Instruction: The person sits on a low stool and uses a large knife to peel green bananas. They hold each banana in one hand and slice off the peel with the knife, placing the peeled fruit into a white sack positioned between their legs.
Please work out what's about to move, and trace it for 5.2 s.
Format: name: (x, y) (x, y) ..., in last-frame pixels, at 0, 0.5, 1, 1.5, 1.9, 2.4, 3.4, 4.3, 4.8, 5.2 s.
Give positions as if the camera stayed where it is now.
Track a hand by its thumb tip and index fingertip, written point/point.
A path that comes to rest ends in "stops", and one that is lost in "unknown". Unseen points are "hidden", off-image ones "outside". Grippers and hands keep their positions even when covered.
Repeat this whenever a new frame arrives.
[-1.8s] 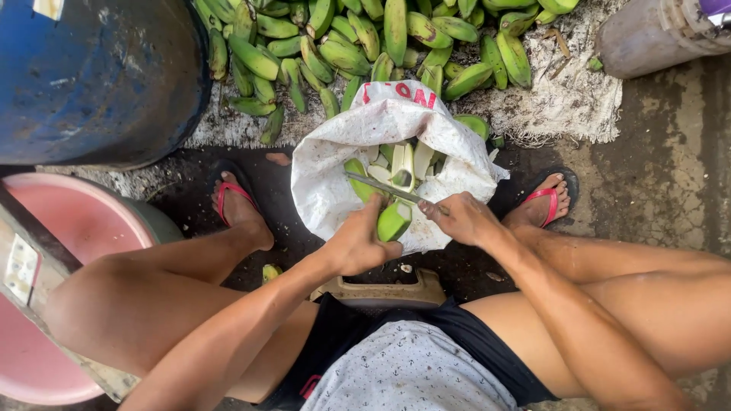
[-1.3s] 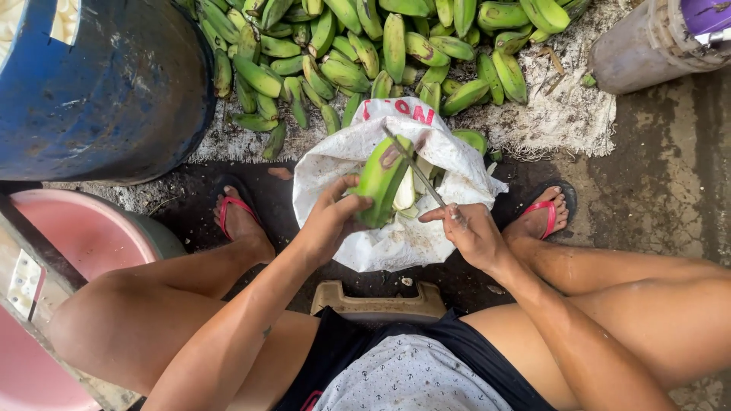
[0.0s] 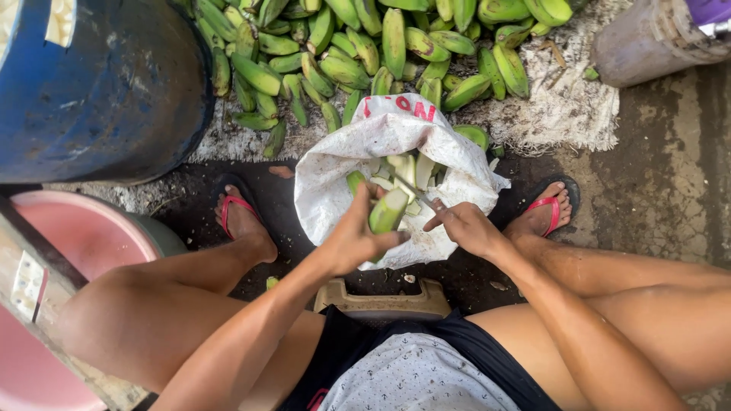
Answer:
large knife: (416, 192) (408, 201) (410, 211) (406, 199) (399, 197) (400, 192) (414, 131) (460, 112) (472, 108) (429, 129)
green banana: (386, 217) (354, 173) (354, 179) (351, 169) (357, 179) (362, 183) (407, 196) (395, 187) (327, 154) (395, 187)
left hand: (408, 243)/(389, 203) (379, 176)/(357, 143) (379, 186)/(346, 154) (370, 176)/(362, 155) (337, 161)/(346, 151) (341, 141)/(353, 135) (423, 203)/(402, 165) (378, 167)/(384, 154) (303, 129)/(319, 135) (372, 161)/(394, 176)
right hand: (440, 201)/(449, 246) (442, 223)/(414, 264) (436, 230)/(438, 279) (437, 221)/(441, 266) (428, 217)/(408, 271) (435, 211)/(436, 258) (415, 202)/(426, 214) (417, 181)/(428, 188) (433, 185)/(440, 183) (408, 206)/(411, 192)

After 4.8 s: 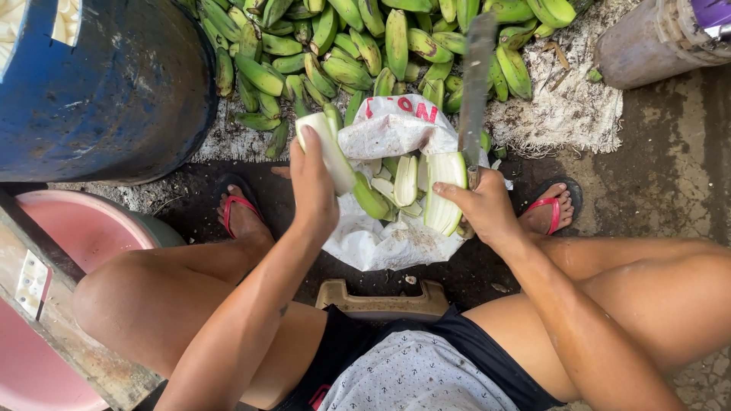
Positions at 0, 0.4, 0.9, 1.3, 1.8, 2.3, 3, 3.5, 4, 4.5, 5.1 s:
large knife: (473, 108) (429, 129) (451, 130) (459, 117) (500, 102) (534, 78) (416, 125) (418, 149) (422, 138) (402, 156) (388, 166)
green banana: (328, 154) (395, 187) (408, 195) (412, 186) (390, 182) (367, 171) (395, 176) (405, 190) (393, 192) (369, 197) (379, 204)
left hand: (303, 129)/(320, 135) (372, 162)/(395, 176) (380, 171)/(393, 177) (434, 206)/(400, 162) (400, 186)/(379, 154) (378, 191)/(362, 158) (405, 177)/(390, 134) (412, 196)/(406, 149) (399, 194)/(392, 154) (367, 169)/(385, 175) (377, 167)/(399, 185)
right hand: (433, 185)/(440, 183) (407, 206)/(411, 192) (414, 213)/(416, 215) (428, 196)/(429, 206) (448, 163)/(449, 179) (481, 137)/(482, 143) (415, 202)/(404, 188) (407, 216)/(413, 203) (430, 200)/(444, 210) (418, 191)/(437, 203) (421, 196)/(446, 223)

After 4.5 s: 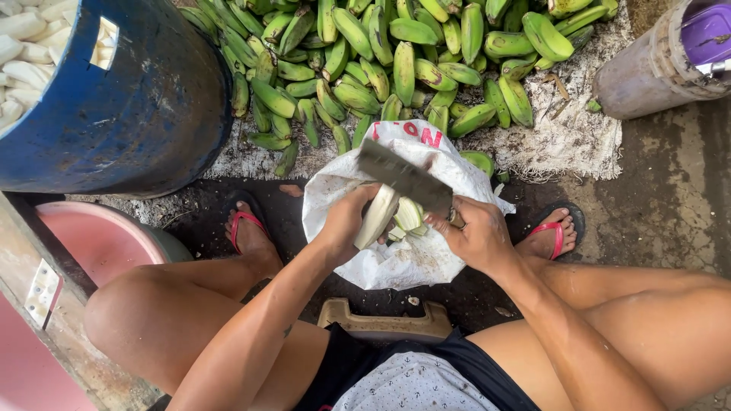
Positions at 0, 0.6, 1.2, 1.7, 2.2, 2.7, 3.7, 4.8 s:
large knife: (409, 179) (396, 188) (366, 252) (450, 175) (468, 159) (485, 170) (463, 168) (401, 224)
green banana: (377, 217) (386, 225) (368, 195) (138, 72) hidden hidden hidden hidden
green banana: (340, 138) (340, 138) (340, 138) (340, 138) (340, 138) (340, 138) (367, 129) (396, 243)
left hand: (376, 191)/(393, 197) (385, 189)/(406, 206) (345, 168)/(382, 171) (111, 128)/(182, 69) (401, 182)/(400, 190) (340, 145)/(330, 155) (392, 141)/(381, 122) (404, 263)/(393, 238)
right hand: (425, 213)/(443, 224) (427, 217)/(451, 244) (405, 268)/(432, 258) (462, 210)/(461, 244) (485, 201)/(422, 229) (478, 219)/(435, 235) (481, 215)/(457, 257) (434, 241)/(451, 274)

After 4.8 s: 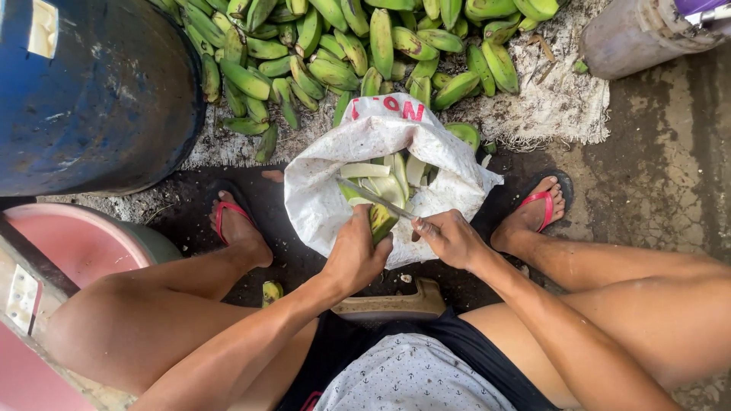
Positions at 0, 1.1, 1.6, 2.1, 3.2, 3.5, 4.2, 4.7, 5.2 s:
large knife: (383, 202) (381, 221) (393, 191) (396, 198) (390, 198) (390, 198) (387, 190) (402, 180) (415, 118)
green banana: (380, 221) (393, 204) (390, 231) (333, 169) (341, 178) (342, 182) (341, 174) (351, 167) (395, 187)
left hand: (388, 242)/(375, 218) (397, 241)/(386, 212) (393, 264)/(398, 243) (357, 176)/(344, 150) (342, 174)/(350, 162) (331, 168)/(351, 159) (324, 159)/(349, 153) (334, 147)/(354, 150) (385, 168)/(381, 190)
right hand: (418, 216)/(437, 249) (422, 227)/(445, 253) (426, 209)/(447, 238) (433, 220)/(410, 264) (420, 221)/(401, 264) (421, 221)/(396, 269) (420, 212)/(400, 254) (420, 219)/(396, 255) (394, 214)/(395, 209)

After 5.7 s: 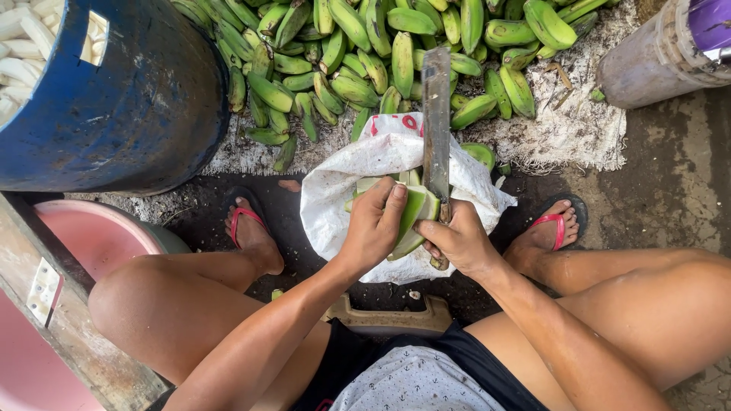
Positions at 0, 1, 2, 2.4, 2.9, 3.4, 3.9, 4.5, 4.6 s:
large knife: (436, 137) (455, 133) (461, 129) (417, 148) (418, 151) (441, 143) (469, 138) (448, 129) (450, 125)
green banana: (412, 217) (425, 201) (368, 173) (406, 196) (414, 203) (419, 208) (395, 193) (270, 103) hidden
left hand: (399, 186)/(400, 210) (439, 232)/(406, 176) (379, 171)/(357, 152) (418, 196)/(399, 168) (421, 202)/(412, 175) (432, 209)/(419, 184) (401, 193)/(382, 167) (232, 98)/(258, 87) (99, 93)/(128, 45)
right hand: (417, 227)/(414, 225) (438, 204)/(443, 208) (449, 200)/(456, 203) (412, 226)/(420, 210) (416, 224)/(427, 225) (434, 201)/(449, 224) (447, 192)/(460, 211) (456, 183)/(464, 213) (453, 182)/(472, 214)

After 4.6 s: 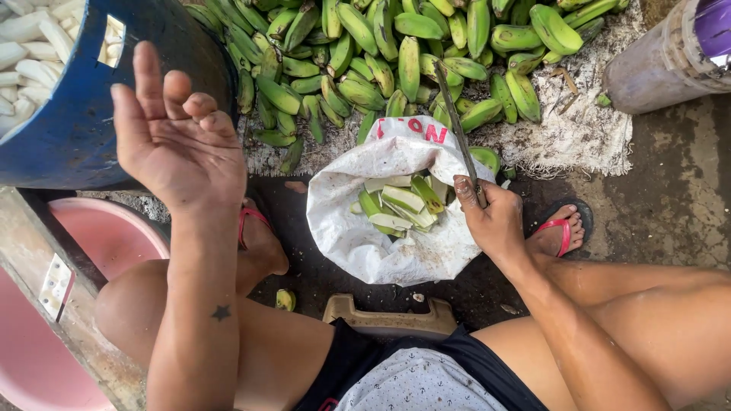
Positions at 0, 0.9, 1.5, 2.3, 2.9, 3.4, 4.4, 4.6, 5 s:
large knife: (457, 129) (522, 119) (522, 145) (463, 177) (420, 200) (401, 250) (409, 206) (411, 205) (391, 233)
green banana: (365, 126) (365, 126) (365, 126) (333, 81) (405, 235) (416, 234) (407, 255) (401, 247) (407, 224)
left hand: (120, 94)/(149, 49) (399, 189)/(384, 141) (360, 128)/(358, 125) (352, 103)/(330, 96) (425, 265)/(405, 236) (425, 274)/(413, 252) (421, 277)/(416, 249) (415, 259)/(400, 232) (416, 249)/(412, 223)
right hand: (459, 185)/(478, 217) (503, 169)/(463, 179) (500, 191)/(462, 202) (467, 228)/(480, 239) (440, 247)/(468, 265) (441, 262)/(460, 281) (450, 227)/(460, 260) (448, 226)/(459, 258) (431, 247)/(448, 268)

